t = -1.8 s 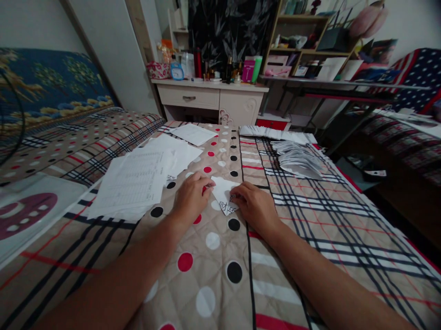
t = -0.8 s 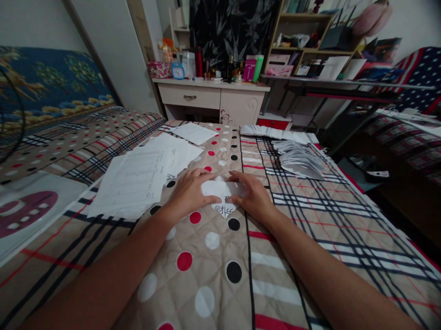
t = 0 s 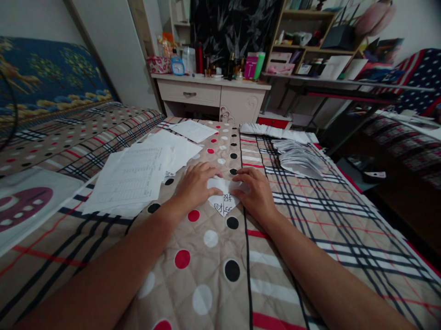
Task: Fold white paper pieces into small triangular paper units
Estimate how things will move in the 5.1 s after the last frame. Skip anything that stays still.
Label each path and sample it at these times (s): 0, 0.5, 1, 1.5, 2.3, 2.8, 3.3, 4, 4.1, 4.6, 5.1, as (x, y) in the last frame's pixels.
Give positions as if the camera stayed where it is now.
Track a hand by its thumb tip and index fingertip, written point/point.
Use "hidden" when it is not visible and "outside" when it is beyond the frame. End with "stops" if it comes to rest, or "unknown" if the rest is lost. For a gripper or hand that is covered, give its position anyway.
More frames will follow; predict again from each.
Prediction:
folded white paper with black handwriting: (224, 195) (223, 197) (223, 199) (223, 197) (229, 202) (232, 193) (227, 193) (227, 192) (228, 192) (230, 179) (223, 181)
left hand: (221, 192)/(221, 179) (221, 192)/(224, 183) (220, 190)/(222, 190) (210, 189)/(221, 195) (222, 205)/(228, 200) (226, 208)/(227, 201) (224, 195)/(223, 182) (224, 191)/(218, 170) (225, 189)/(217, 170) (213, 176)/(210, 167) (210, 168)/(208, 169)
right hand: (234, 189)/(232, 181) (232, 191)/(231, 184) (232, 191)/(230, 191) (235, 191)/(228, 196) (241, 197)/(231, 196) (240, 178)/(246, 173) (235, 189)/(242, 172) (238, 191)/(236, 187) (238, 188)/(236, 183) (242, 180)/(242, 177) (231, 189)/(231, 187)

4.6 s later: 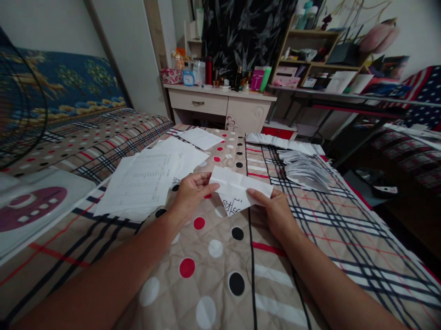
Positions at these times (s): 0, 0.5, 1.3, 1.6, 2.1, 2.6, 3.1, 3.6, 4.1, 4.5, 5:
folded white paper with black handwriting: (236, 189) (230, 191) (226, 193) (227, 196) (233, 219) (223, 204) (221, 189) (230, 183) (231, 185) (229, 195) (231, 193)
left hand: (220, 185)/(216, 175) (217, 177)/(215, 177) (224, 183)/(218, 181) (214, 173)/(213, 184) (236, 196)/(227, 197) (226, 185)/(217, 187) (207, 167)/(203, 180) (211, 176)/(207, 174) (202, 183)/(215, 183) (206, 192)/(216, 196) (222, 202)/(227, 202)
right hand: (248, 190)/(248, 187) (238, 199)/(237, 196) (235, 203)/(234, 200) (233, 205)/(234, 203) (231, 205)/(229, 212) (229, 210)/(230, 217) (240, 199)/(245, 205) (259, 188)/(256, 189) (265, 189)/(259, 193) (262, 202)/(250, 202) (248, 202)/(242, 203)

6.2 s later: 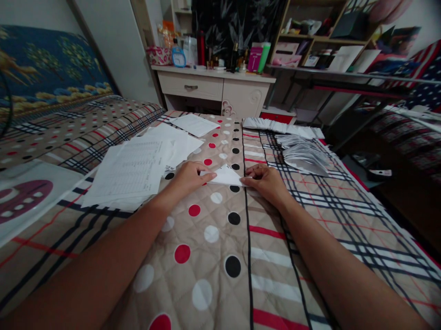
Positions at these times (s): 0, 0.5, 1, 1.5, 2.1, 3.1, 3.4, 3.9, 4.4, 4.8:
folded white paper with black handwriting: (226, 177) (224, 176) (225, 176) (226, 176) (226, 176) (226, 176) (227, 175) (227, 173) (225, 181) (223, 187)
left hand: (215, 175)/(211, 176) (214, 175)/(209, 178) (213, 178)/(208, 176) (214, 177)/(205, 179) (213, 178)/(206, 177) (213, 187)/(217, 182) (209, 183)/(219, 180) (210, 176)/(218, 175) (214, 167)/(216, 169) (219, 177)/(222, 176)
right hand: (241, 179)/(248, 182) (241, 180)/(248, 182) (241, 180)/(248, 182) (241, 180)/(249, 183) (242, 182)/(251, 185) (249, 190)/(241, 183) (248, 186)/(242, 183) (243, 179)/(241, 181) (248, 174)/(246, 180) (241, 178)/(240, 184)

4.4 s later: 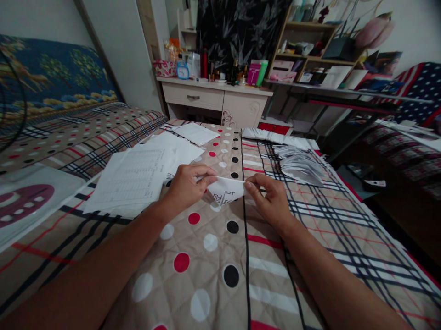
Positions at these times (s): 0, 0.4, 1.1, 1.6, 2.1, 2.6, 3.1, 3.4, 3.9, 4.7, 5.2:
folded white paper with black handwriting: (225, 190) (222, 196) (228, 205) (229, 204) (224, 197) (227, 196) (228, 197) (224, 205) (222, 214) (237, 173) (225, 179)
left hand: (215, 176)/(216, 178) (219, 185)/(221, 184) (228, 194)/(230, 200) (229, 189)/(227, 193) (221, 181)/(210, 186) (214, 182)/(206, 190) (213, 180)/(206, 190) (224, 192)/(220, 196) (225, 201)/(218, 205) (215, 170)/(216, 176) (213, 181)/(212, 180)
right hand: (246, 184)/(245, 189) (240, 187)/(239, 193) (237, 196)/(235, 204) (241, 193)/(236, 201) (243, 185)/(243, 195) (247, 184)/(254, 196) (250, 183)/(264, 200) (240, 190)/(259, 203) (237, 195)/(255, 208) (261, 172)/(265, 194) (244, 183)/(242, 204)

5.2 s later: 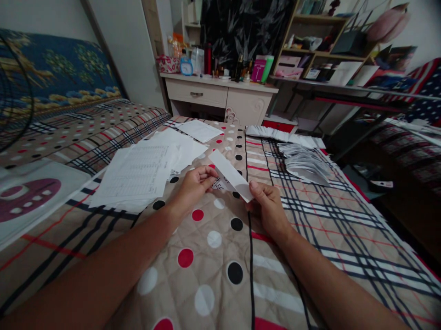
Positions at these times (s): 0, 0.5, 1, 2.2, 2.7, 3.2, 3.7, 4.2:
folded white paper with black handwriting: (229, 177) (233, 190) (234, 193) (238, 198) (239, 187) (233, 187) (234, 191) (235, 194)
left hand: (217, 179)/(216, 177) (220, 186)/(222, 184) (221, 186)/(221, 185) (225, 194)/(234, 193) (231, 198)/(229, 201) (231, 194)/(225, 194) (233, 188)/(232, 188) (235, 188)/(237, 190)
right hand: (250, 181)/(247, 202) (240, 188)/(241, 201) (240, 189)/(238, 200) (247, 190)/(249, 196) (246, 191)/(253, 197) (236, 192)/(239, 192) (242, 188)/(241, 191) (243, 188)/(245, 187)

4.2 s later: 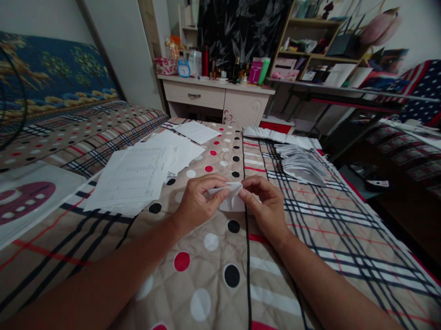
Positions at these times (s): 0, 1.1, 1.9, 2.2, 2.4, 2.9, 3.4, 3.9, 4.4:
folded white paper with black handwriting: (232, 195) (233, 184) (234, 186) (235, 183) (235, 191) (227, 192) (232, 198) (232, 204) (234, 201)
left hand: (231, 189)/(233, 192) (224, 187)/(232, 186) (237, 193)/(237, 191) (226, 192)/(228, 193) (220, 194)/(222, 195) (219, 180)/(222, 176) (227, 193)/(232, 182) (225, 188)/(226, 192) (230, 196)/(229, 198)
right hand: (239, 190)/(242, 189) (247, 190)/(247, 194) (239, 193)/(237, 197) (242, 191)/(240, 183) (252, 179)/(246, 170) (237, 188)/(240, 189) (236, 188)/(240, 194) (232, 189)/(239, 200) (233, 191)/(236, 199)

